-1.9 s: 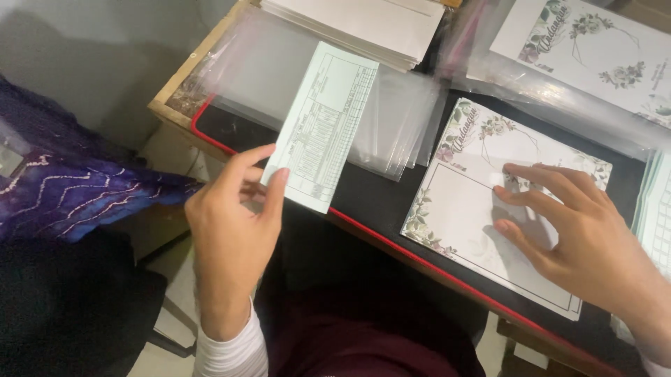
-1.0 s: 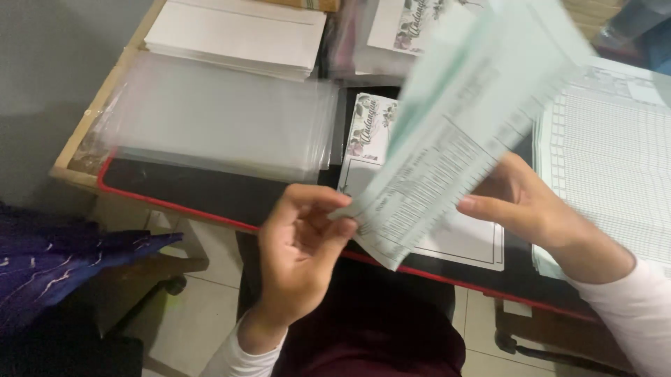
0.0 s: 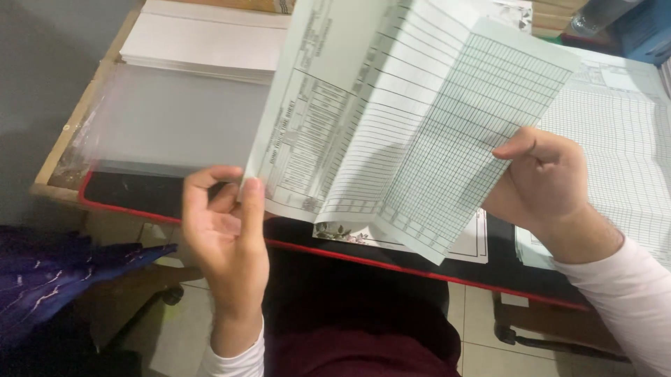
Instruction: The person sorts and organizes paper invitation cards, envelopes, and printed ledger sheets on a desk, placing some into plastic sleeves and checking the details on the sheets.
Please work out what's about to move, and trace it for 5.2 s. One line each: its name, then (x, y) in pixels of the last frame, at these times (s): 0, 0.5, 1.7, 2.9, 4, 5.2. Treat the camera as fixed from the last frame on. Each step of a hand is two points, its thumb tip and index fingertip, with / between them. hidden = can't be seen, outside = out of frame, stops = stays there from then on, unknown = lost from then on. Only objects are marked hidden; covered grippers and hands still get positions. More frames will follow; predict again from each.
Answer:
pale green ledger sheet: (409, 126) (414, 140) (403, 164) (397, 189) (389, 189) (432, 191)
left hand: (255, 182)/(238, 175) (270, 192)/(290, 182) (289, 198)/(285, 178) (461, 270)/(464, 267) (450, 282)/(439, 292) (427, 279)/(428, 276)
right hand: (501, 154)/(459, 129) (507, 158)/(511, 162) (495, 180)/(489, 144) (542, 192)/(556, 134) (456, 208)/(459, 136) (607, 223)/(565, 159)

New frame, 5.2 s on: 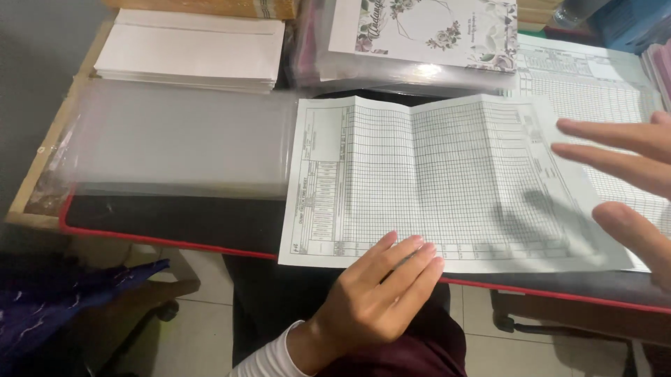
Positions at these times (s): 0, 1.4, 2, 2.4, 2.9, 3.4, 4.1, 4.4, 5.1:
pale green ledger sheet: (435, 183) (423, 193) (426, 190) (427, 185) (430, 186) (425, 188) (433, 203) (440, 231) (458, 255)
left hand: (435, 267)/(437, 264) (393, 263)/(375, 244) (382, 262)/(376, 248) (366, 237)/(370, 154) (359, 237)/(370, 152) (354, 243)/(366, 155) (390, 280)/(404, 249) (371, 289)/(380, 258) (301, 281)/(332, 256)
right hand: (599, 202)/(556, 147) (396, 224)/(360, 190) (380, 192)/(362, 133) (375, 203)/(364, 122) (419, 207)/(404, 138) (476, 218)/(473, 145) (599, 261)/(572, 214) (572, 274)/(550, 231) (568, 268)/(545, 247)

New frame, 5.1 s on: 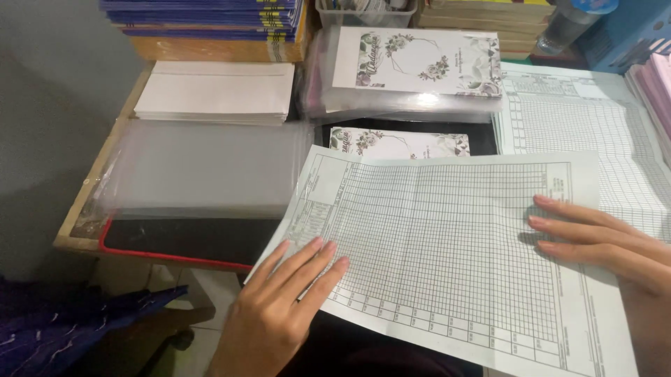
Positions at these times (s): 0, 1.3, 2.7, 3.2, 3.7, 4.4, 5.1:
pale green ledger sheet: (446, 251) (602, 170) (576, 165) stops
left hand: (315, 285)/(343, 264) (393, 254)/(380, 223) (353, 258)/(330, 220) (354, 262)/(335, 237) (366, 268)/(348, 219) (399, 263)/(349, 218) (590, 329)/(550, 252)
right hand: (560, 271)/(539, 253) (644, 272)/(666, 221) (557, 227)/(563, 205) (416, 237)/(416, 217) (458, 226)/(455, 207) (579, 197)/(583, 177) (552, 207)/(549, 181)

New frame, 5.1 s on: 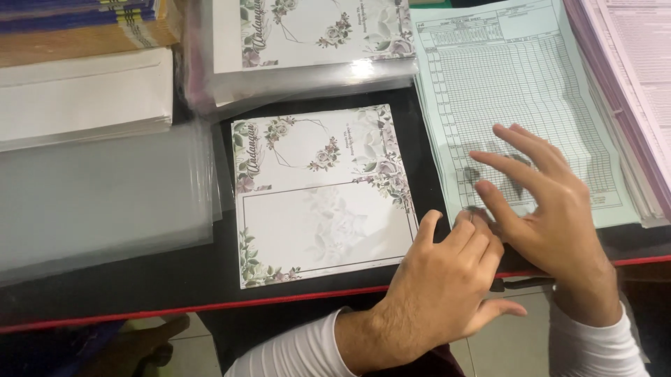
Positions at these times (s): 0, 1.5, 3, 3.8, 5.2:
folded floral invitation card: (327, 23) (327, 23) (327, 23) (334, 33) (412, 23)
clear plastic sleeve: (312, 25) (312, 25) (312, 25) (323, 34) (397, 27)
white envelope: hidden hidden hidden (301, 41) (373, 39)
left hand: (526, 312)/(483, 234) (503, 327)/(485, 238) (270, 226)/(234, 180) (288, 67)/(267, 72) (234, 50)/(243, 50)
right hand: (478, 186)/(474, 156) (418, 74)/(435, 22) (442, 69)/(460, 63) (428, 72)/(435, 10) (483, 20)/(490, 17)

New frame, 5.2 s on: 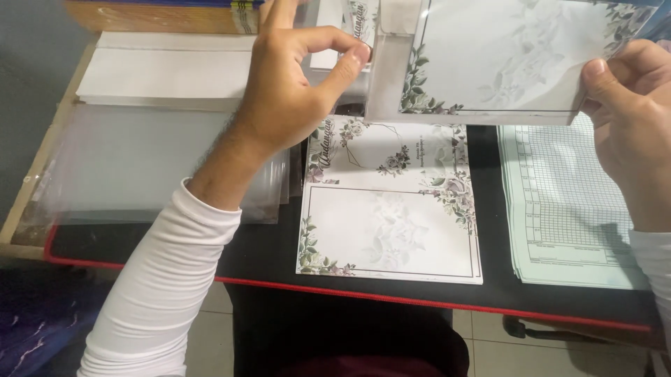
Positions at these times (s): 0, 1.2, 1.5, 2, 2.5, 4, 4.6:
folded floral invitation card: (514, 52) (484, 69) (484, 68) (456, 56) (437, 69) (285, 134) (404, 202)
clear plastic sleeve: (498, 54) (478, 64) (477, 64) (464, 59) (494, 69) (533, 82) (494, 91)
white envelope: (482, 63) (460, 74) (459, 73) (433, 66) (415, 73) (267, 153) (388, 219)
left hand: (361, 53)/(366, 54) (353, 51)/(369, 64) (355, 48)/(373, 54) (336, 27)/(302, 76) (342, 35)/(341, 54) (171, 111)/(169, 97) (374, 173)/(369, 125)
right hand: (592, 61)/(600, 59) (575, 82)/(603, 93) (576, 83)/(586, 75) (574, 81)/(562, 70) (565, 84)/(556, 79) (620, 52)/(620, 42) (596, 61)/(593, 50)

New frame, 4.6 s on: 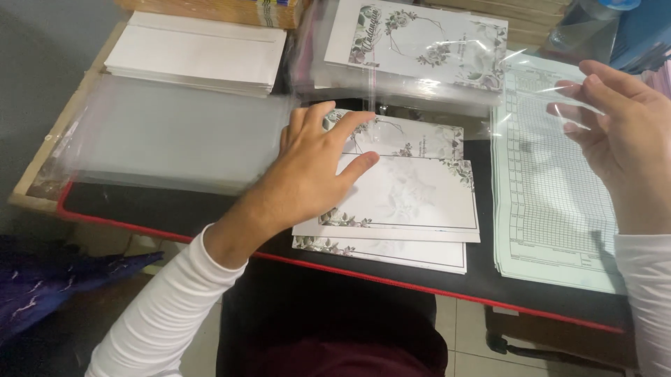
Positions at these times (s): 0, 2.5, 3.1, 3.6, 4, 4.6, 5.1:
folded floral invitation card: (398, 194) (398, 194) (400, 198) (420, 161) (439, 137) (443, 124) (425, 135)
clear plastic sleeve: (488, 94) (181, 137) stops
white envelope: (383, 209) (383, 209) (381, 211) (383, 206) (353, 198) (238, 130) (242, 134)
left hand: (373, 158)/(372, 115) (233, 203)/(219, 163) (331, 216)/(319, 160) (301, 175)/(300, 138) (268, 170)/(271, 143) (185, 160)/(135, 130) (356, 185)/(352, 141)
right hand: (582, 77)/(580, 68) (483, 172)/(483, 127) (451, 203)/(456, 165) (492, 143)/(487, 131) (519, 121)/(511, 115) (519, 119)/(510, 113) (503, 173)/(500, 161)

